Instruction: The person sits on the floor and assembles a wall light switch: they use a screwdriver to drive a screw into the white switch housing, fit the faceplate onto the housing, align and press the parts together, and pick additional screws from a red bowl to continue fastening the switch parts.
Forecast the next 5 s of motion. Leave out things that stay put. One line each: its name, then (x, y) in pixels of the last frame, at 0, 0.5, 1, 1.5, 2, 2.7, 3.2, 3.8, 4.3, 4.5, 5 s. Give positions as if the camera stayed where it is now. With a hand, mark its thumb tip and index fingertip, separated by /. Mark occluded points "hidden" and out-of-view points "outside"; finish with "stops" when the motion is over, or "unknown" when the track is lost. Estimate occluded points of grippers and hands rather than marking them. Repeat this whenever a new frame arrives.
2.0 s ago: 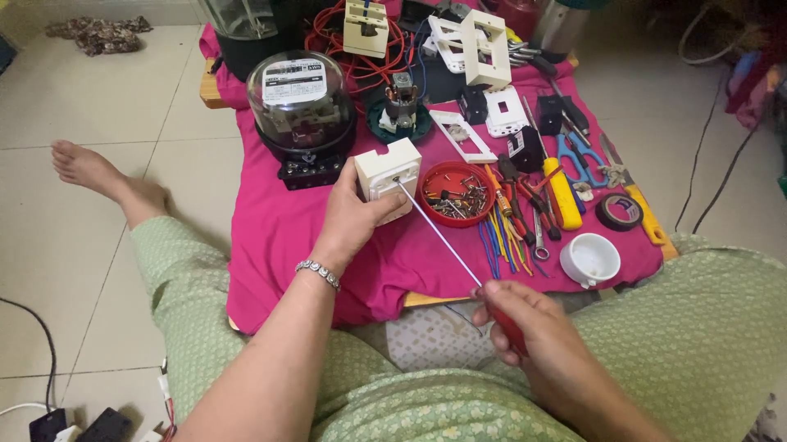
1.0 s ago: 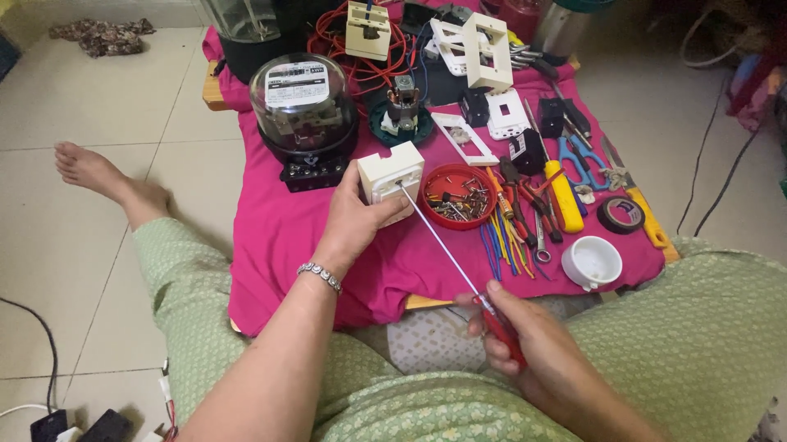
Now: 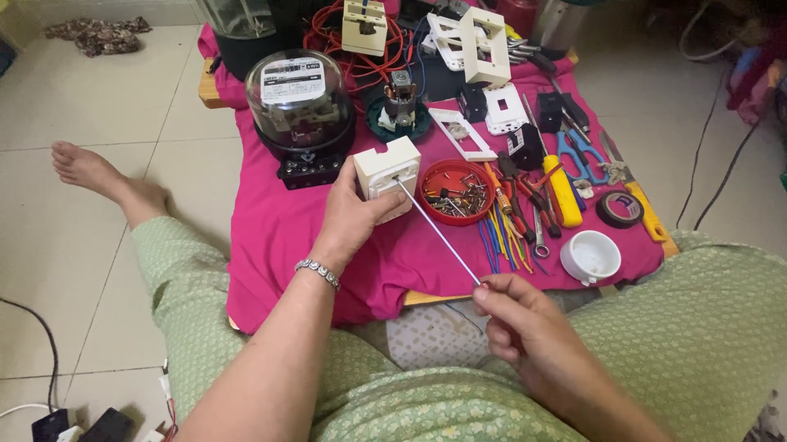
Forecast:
white switch housing box: (387, 178) (387, 178) (387, 177) (385, 179) (383, 180) (391, 176) (393, 177) (394, 176) (393, 176) (396, 177) (347, 162)
left hand: (397, 202)/(381, 164) (397, 201)/(380, 164) (397, 198)/(381, 161) (396, 202)/(380, 163) (390, 204)/(371, 146) (385, 200)/(386, 142) (395, 193)/(384, 152) (393, 192)/(384, 158) (393, 192)/(383, 153) (389, 196)/(386, 155) (327, 160)/(330, 149)
right hand: (483, 296)/(477, 291) (479, 298)/(473, 279) (477, 290)/(462, 277) (492, 275)/(477, 292) (481, 280)/(463, 257) (474, 285)/(465, 247) (469, 284)/(460, 246) (470, 276)/(450, 249) (478, 274)/(445, 254) (480, 274)/(494, 307) (485, 291)/(476, 246)

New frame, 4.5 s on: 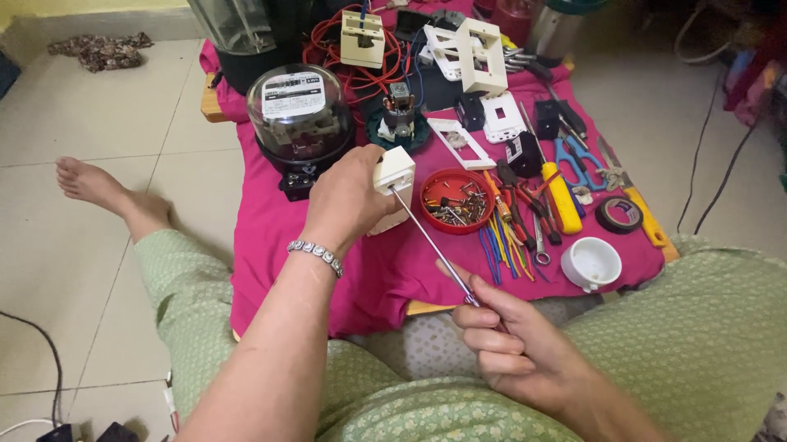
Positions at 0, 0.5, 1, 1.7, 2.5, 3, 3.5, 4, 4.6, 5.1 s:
white switch housing box: (393, 185) (345, 172) (364, 208) (395, 221) (398, 218) (395, 222) (388, 230) (395, 228) (402, 228) (401, 231)
red-handled screwdriver: (456, 276) (471, 261) (428, 213) (368, 170) stops
white faceplate frame: (461, 144) (461, 144) (461, 144) (451, 139) (473, 128) (437, 190) (399, 224) (407, 218) stops
left hand: (388, 204)/(383, 164) (324, 171)/(327, 159) (334, 196)/(325, 185) (368, 185)/(368, 188) (355, 187)/(362, 189) (338, 186)/(360, 188) (323, 186)/(365, 186) (324, 186)/(365, 182) (363, 198)/(367, 186) (363, 197)/(368, 189)
right hand: (480, 280)/(494, 313) (485, 297)/(475, 252) (410, 259)/(413, 220) (455, 182)/(457, 164) (509, 156)/(545, 117) (470, 223)/(468, 200) (442, 231)/(445, 219) (443, 235)/(447, 228) (448, 231)/(451, 222) (440, 237)/(446, 230)

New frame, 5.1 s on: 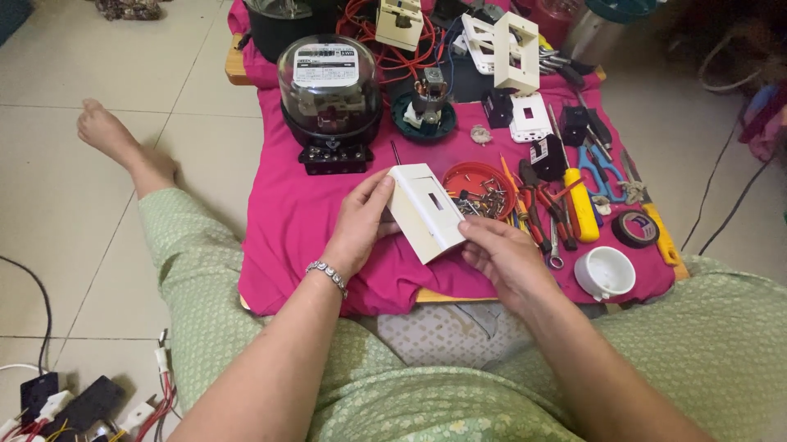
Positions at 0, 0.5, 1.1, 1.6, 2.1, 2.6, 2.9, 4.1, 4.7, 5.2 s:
white switch housing box: (422, 215) (422, 209) (397, 181) (395, 185) (396, 184) (400, 183) (408, 182) (442, 188) (437, 183) (444, 179)
white faceplate frame: (429, 205) (470, 180) (476, 169) (484, 169) (483, 170) (480, 171) (480, 174) (507, 160) (523, 151) (537, 150)
left hand: (389, 176)/(393, 169) (382, 172)/(389, 167) (352, 163)/(350, 164) (360, 163)/(350, 168) (346, 163)/(348, 169) (349, 163)/(350, 165) (358, 160)/(362, 164) (442, 170)/(404, 143) (417, 189)/(398, 136) (423, 204)/(411, 138)
right hand: (460, 226)/(465, 220) (492, 207)/(487, 214) (502, 197)/(490, 204) (510, 198)/(498, 205) (508, 198)/(497, 206) (508, 200)/(495, 207) (504, 200)/(487, 208) (517, 193)/(506, 196) (535, 188)/(515, 187) (550, 186)/(527, 179)

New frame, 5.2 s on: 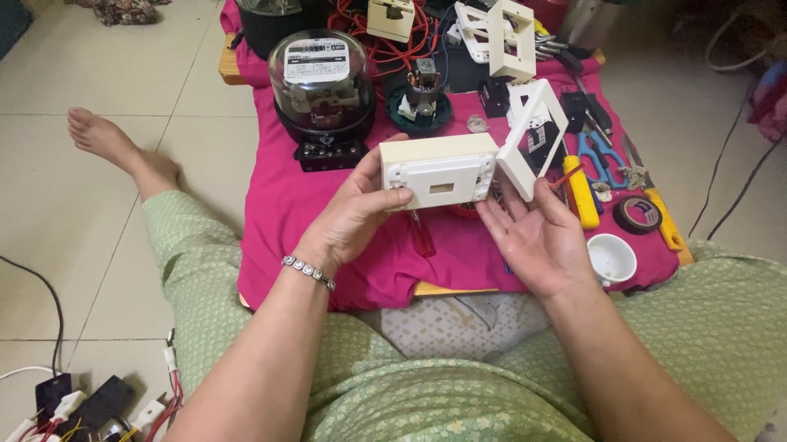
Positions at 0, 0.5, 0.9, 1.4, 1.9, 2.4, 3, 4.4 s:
white switch housing box: (438, 172) (444, 173) (449, 189) (399, 152) (402, 159) (416, 166) (435, 166) (445, 186)
white faceplate frame: (532, 139) (543, 138) (539, 136) (531, 139) (508, 141) (435, 166) (443, 165) (445, 186)
left hand: (417, 198)/(404, 132) (420, 210)/(409, 147) (431, 210)/(425, 171) (371, 170)/(391, 164) (376, 175)/(392, 167) (392, 170)/(398, 157) (442, 191)/(406, 147) (430, 157)/(416, 140)
right hand: (547, 175)/(524, 169) (557, 177)/(535, 167) (558, 175)/(533, 167) (547, 177)/(528, 176) (528, 179)/(514, 186) (461, 203)/(460, 201) (452, 208)/(465, 200) (459, 205)/(457, 186)

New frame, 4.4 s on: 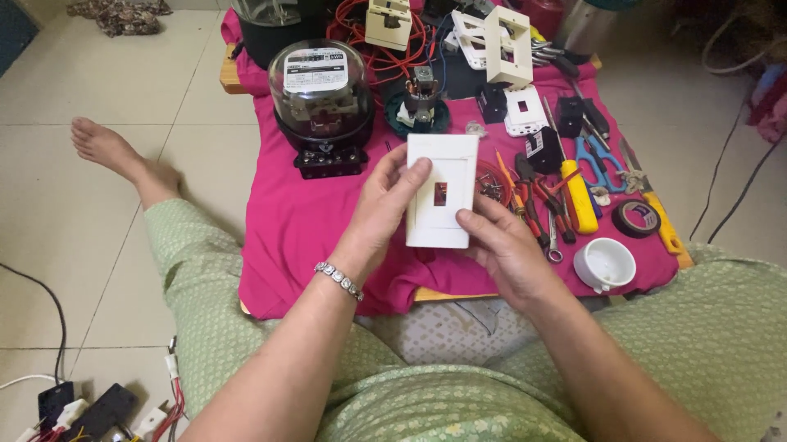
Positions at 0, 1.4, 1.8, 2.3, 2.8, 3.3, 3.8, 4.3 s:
white switch housing box: (441, 192) (443, 217) (436, 206) (454, 168) (468, 158) (466, 155) (461, 165) (466, 169)
white faceplate frame: (441, 192) (443, 217) (436, 206) (456, 166) (468, 156) (466, 155) (461, 165) (466, 169)
left hand: (427, 163)/(413, 147) (434, 172)/(433, 165) (418, 157)/(420, 169) (396, 149)/(418, 176) (438, 186)/(434, 183) (440, 192)/(432, 180) (441, 189)/(431, 188) (446, 196)/(436, 191)
right hand: (456, 209)/(454, 191) (473, 185)/(465, 170) (471, 190)/(456, 183) (475, 198)/(463, 194) (469, 204)/(467, 185) (464, 209)/(469, 178) (466, 201)/(467, 184) (466, 205)/(472, 185)

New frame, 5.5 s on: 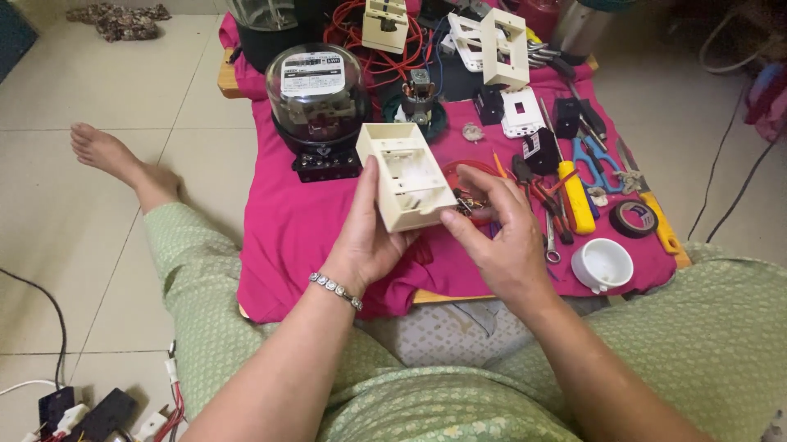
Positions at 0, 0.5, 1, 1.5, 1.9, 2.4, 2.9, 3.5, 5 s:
white switch housing box: (406, 176) (402, 171) (422, 176) (425, 176) (431, 173) (475, 171) (477, 166) (489, 167) (457, 162)
white faceplate frame: hidden (390, 171) (406, 165) (410, 162) (416, 173) (483, 163) (490, 153) (506, 160) (457, 161)
left hand: (367, 151)/(406, 163) (408, 160)/(387, 151) (433, 181)/(390, 150) (431, 172)/(395, 150) (417, 155)/(395, 147) (413, 150)/(407, 147) (423, 156)/(421, 152) (473, 190)/(456, 157) (431, 186)/(427, 189)
right hand: (437, 218)/(459, 167) (438, 219)/(451, 182) (423, 236)/(440, 192) (428, 233)/(442, 194) (433, 227)/(449, 192) (509, 189)/(487, 191) (520, 187)/(491, 192) (523, 194)/(496, 194) (478, 198)/(472, 182)

